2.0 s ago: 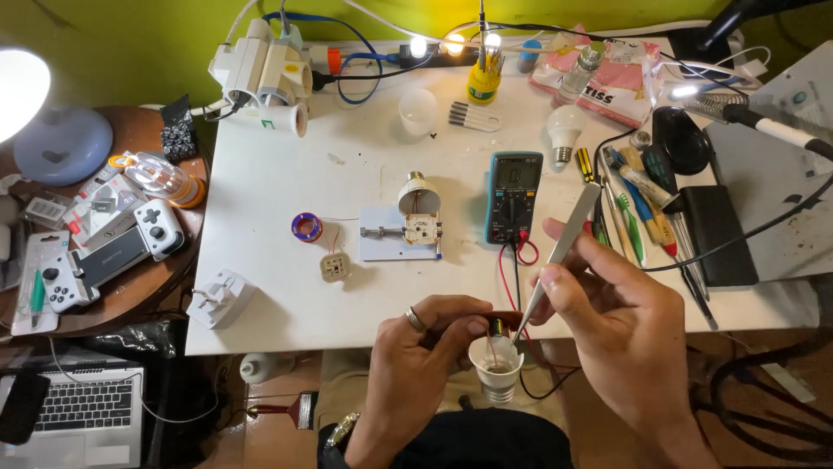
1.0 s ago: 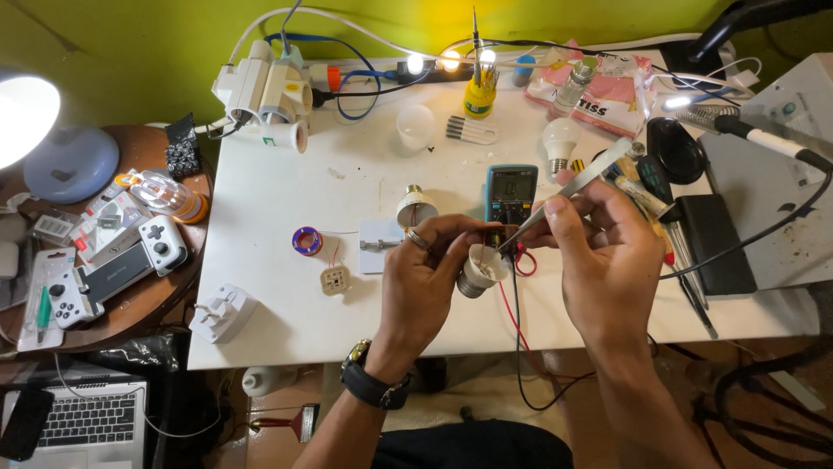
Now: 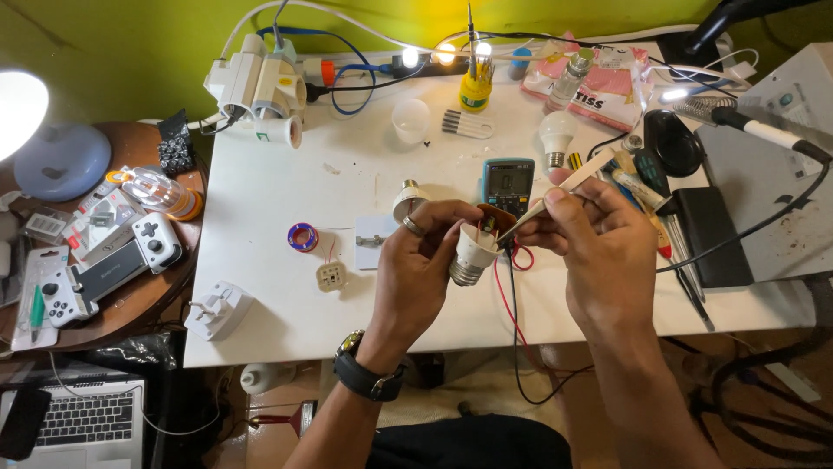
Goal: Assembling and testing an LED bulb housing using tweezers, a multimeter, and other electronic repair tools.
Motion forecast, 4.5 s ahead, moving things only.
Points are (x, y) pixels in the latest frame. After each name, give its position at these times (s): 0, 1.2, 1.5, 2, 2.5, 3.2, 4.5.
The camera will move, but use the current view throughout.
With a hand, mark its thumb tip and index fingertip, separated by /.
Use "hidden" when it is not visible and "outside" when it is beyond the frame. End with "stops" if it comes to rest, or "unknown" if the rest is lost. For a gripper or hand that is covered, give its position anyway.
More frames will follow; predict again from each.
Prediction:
metal tweezers: (560, 193) (626, 275) (614, 301) (595, 316) (586, 299) (557, 283) (514, 323)
LED bulb screw base with attached circuit board: (475, 250) (455, 269) (449, 272) (445, 262) (452, 261) (446, 246) (436, 251)
left hand: (461, 223)/(477, 217) (475, 305)/(473, 283) (462, 312)/(469, 289) (459, 292)/(472, 275) (466, 294)/(470, 269) (439, 282)/(467, 270) (420, 286)/(442, 234)
right hand: (552, 194)/(548, 182) (603, 284)/(627, 264) (579, 312)/(607, 292) (565, 320)/(591, 304) (559, 308)/(580, 293) (542, 285)/(569, 282) (503, 330)/(530, 347)

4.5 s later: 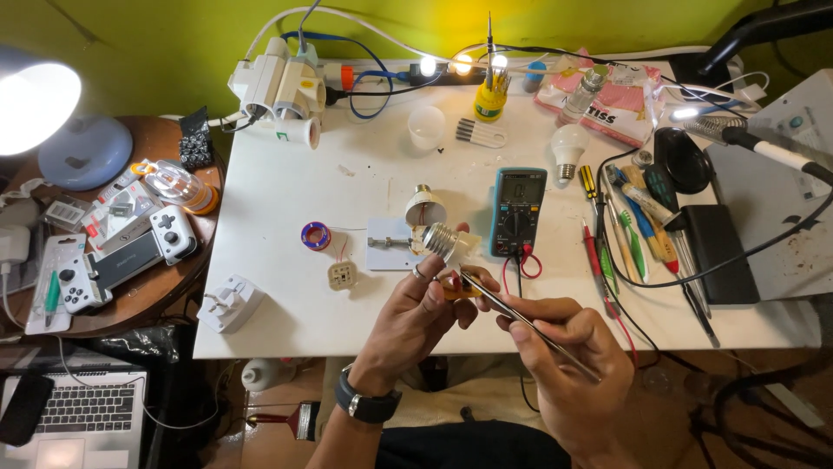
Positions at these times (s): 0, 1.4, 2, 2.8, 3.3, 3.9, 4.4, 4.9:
metal tweezers: (528, 326) (454, 334) (414, 336) (418, 291) (420, 284) (429, 272) (436, 239) (435, 235)
LED bulb screw base with attached circuit board: (453, 253) (404, 268) (332, 278) (309, 287) (321, 281) (322, 270) (325, 230) (332, 226)
left hand: (437, 286)/(459, 237) (377, 306)/(413, 237) (291, 315)/(337, 248) (259, 316)/(330, 276) (274, 309)/(338, 271) (273, 301)/(338, 255) (273, 260)/(345, 219) (279, 253)/(351, 214)
right hand: (518, 332)/(544, 350) (458, 359)/(485, 376) (400, 338)/(427, 350) (411, 293)/(427, 291) (410, 283)/(423, 286) (425, 269)/(440, 275) (437, 237)/(449, 242) (433, 233)/(441, 238)

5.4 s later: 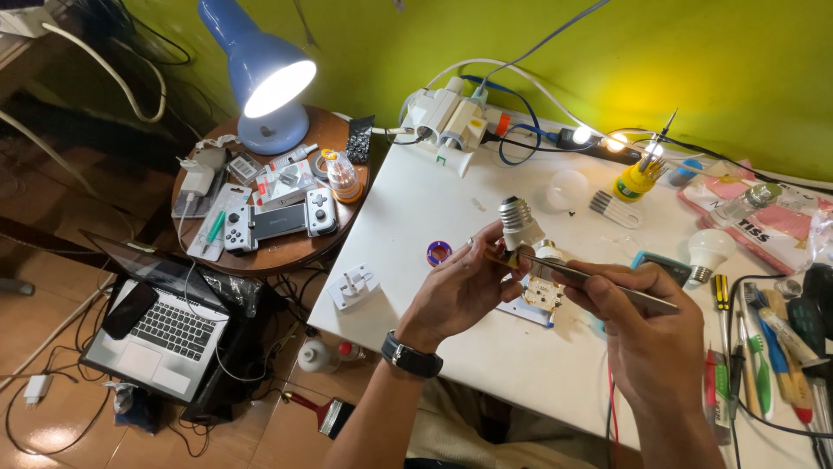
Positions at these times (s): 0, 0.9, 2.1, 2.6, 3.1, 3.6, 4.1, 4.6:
metal tweezers: (601, 283) (562, 303) (574, 317) (586, 317) (586, 317) (632, 337) (649, 327) (673, 348)
LED bulb screw base with attached circuit board: (521, 232) (531, 222) (552, 225) (550, 229) (558, 224) (561, 236) (575, 276) (575, 286)
left hand: (479, 248)/(524, 222) (489, 237)/(535, 202) (513, 253)/(530, 216) (514, 252)/(544, 220) (524, 253)/(558, 214) (522, 266)/(538, 256) (561, 326)/(566, 308) (565, 338)/(562, 315)
right hand: (595, 283)/(605, 289) (558, 315)/(576, 333) (568, 325)/(578, 349) (578, 328)/(595, 351) (580, 326)/(596, 348) (621, 346)/(648, 351) (592, 345)/(599, 316) (625, 361)/(644, 350)

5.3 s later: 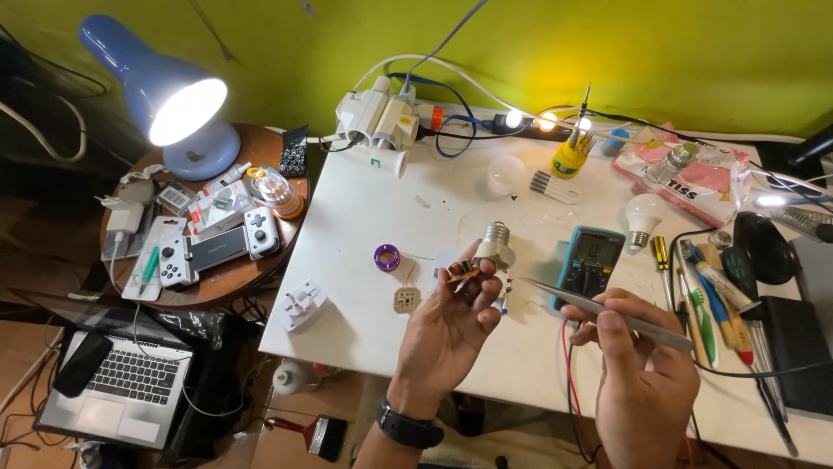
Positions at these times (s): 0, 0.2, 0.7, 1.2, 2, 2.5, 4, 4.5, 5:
metal tweezers: (612, 317) (593, 309) (596, 305) (598, 311) (553, 338) (554, 340) (602, 347) (588, 327) (570, 335)
LED bulb screw base with attached circuit board: (488, 254) (498, 258) (507, 260) (506, 265) (488, 273) (495, 274) (500, 277) stops
left hand: (442, 269)/(479, 247) (446, 273)/(486, 247) (454, 276)/(494, 246) (470, 296)/(492, 253) (473, 294)/(502, 261) (477, 285)/(510, 254) (477, 284)/(520, 272) (478, 285)/(524, 283) (474, 283)/(524, 281)
right hand: (611, 313)/(609, 307) (602, 306)/(599, 301) (607, 305)/(602, 300) (610, 312)/(615, 312) (568, 362)/(577, 359) (566, 363)/(576, 363) (602, 345)/(622, 345) (597, 323)/(604, 323) (585, 345)/(603, 354)

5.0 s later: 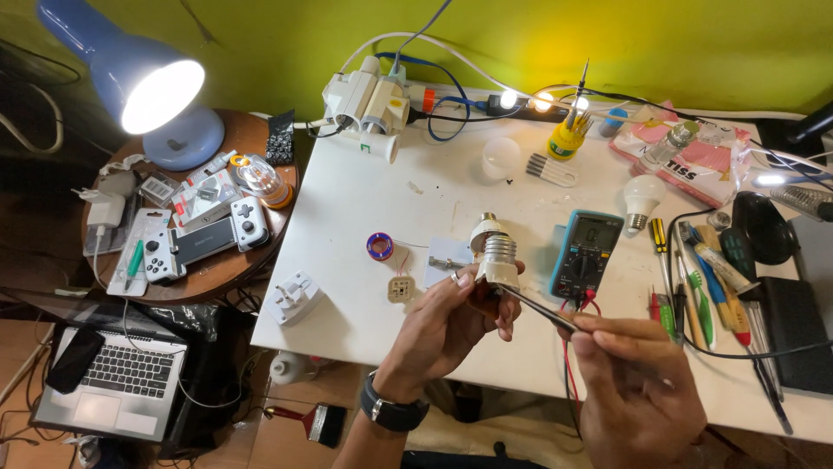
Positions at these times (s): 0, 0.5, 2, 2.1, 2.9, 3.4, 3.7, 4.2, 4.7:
metal tweezers: (569, 326) (547, 341) (560, 344) (560, 343) (558, 347) stops
LED bulb screw base with attached circuit board: (498, 267) (501, 263) (506, 265) (506, 264) (521, 273) stops
left hand: (468, 274)/(520, 270) (474, 276)/(532, 264) (481, 274)/(492, 270) (484, 276)/(492, 277) (478, 272)/(505, 270) stops
right hand: (584, 336)/(603, 345) (560, 364)/(572, 373) (554, 342)/(568, 350) (554, 340)/(569, 348) (552, 349)/(566, 357) (535, 351)/(549, 359) (539, 352)/(552, 360) (538, 353)/(551, 362) (545, 348)/(558, 357)

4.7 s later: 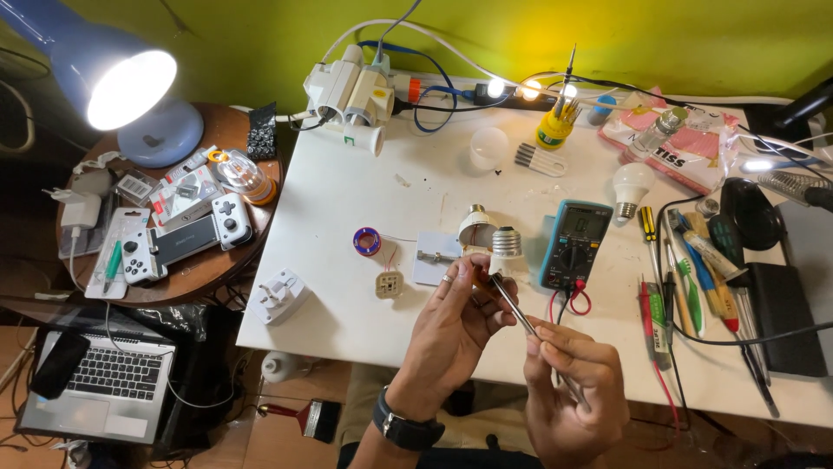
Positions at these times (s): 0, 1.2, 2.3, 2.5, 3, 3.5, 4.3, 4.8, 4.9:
metal tweezers: (540, 341) (578, 329) (589, 303) (580, 308) (581, 314) (581, 315) (582, 316) (567, 324) (564, 326)
LED bulb screw base with attached circuit board: (505, 262) (510, 267) (508, 280) (510, 283) (516, 287) (514, 285) (515, 290) (519, 299) (516, 301)
left hand: (467, 268)/(488, 263) (471, 282)/(484, 288) (501, 291)/(504, 261) (501, 296)/(502, 277) (506, 301)/(513, 291) (510, 306)/(506, 289) (511, 309)/(498, 286) (517, 317)/(509, 298) (521, 320)/(494, 280)
right hand: (532, 342)/(545, 350) (575, 322)/(589, 337) (586, 292)/(597, 297) (581, 300)/(583, 301) (585, 304)/(585, 310) (586, 307)/(587, 308) (586, 308)/(588, 311) (579, 315)/(579, 323) (576, 315)/(573, 321)

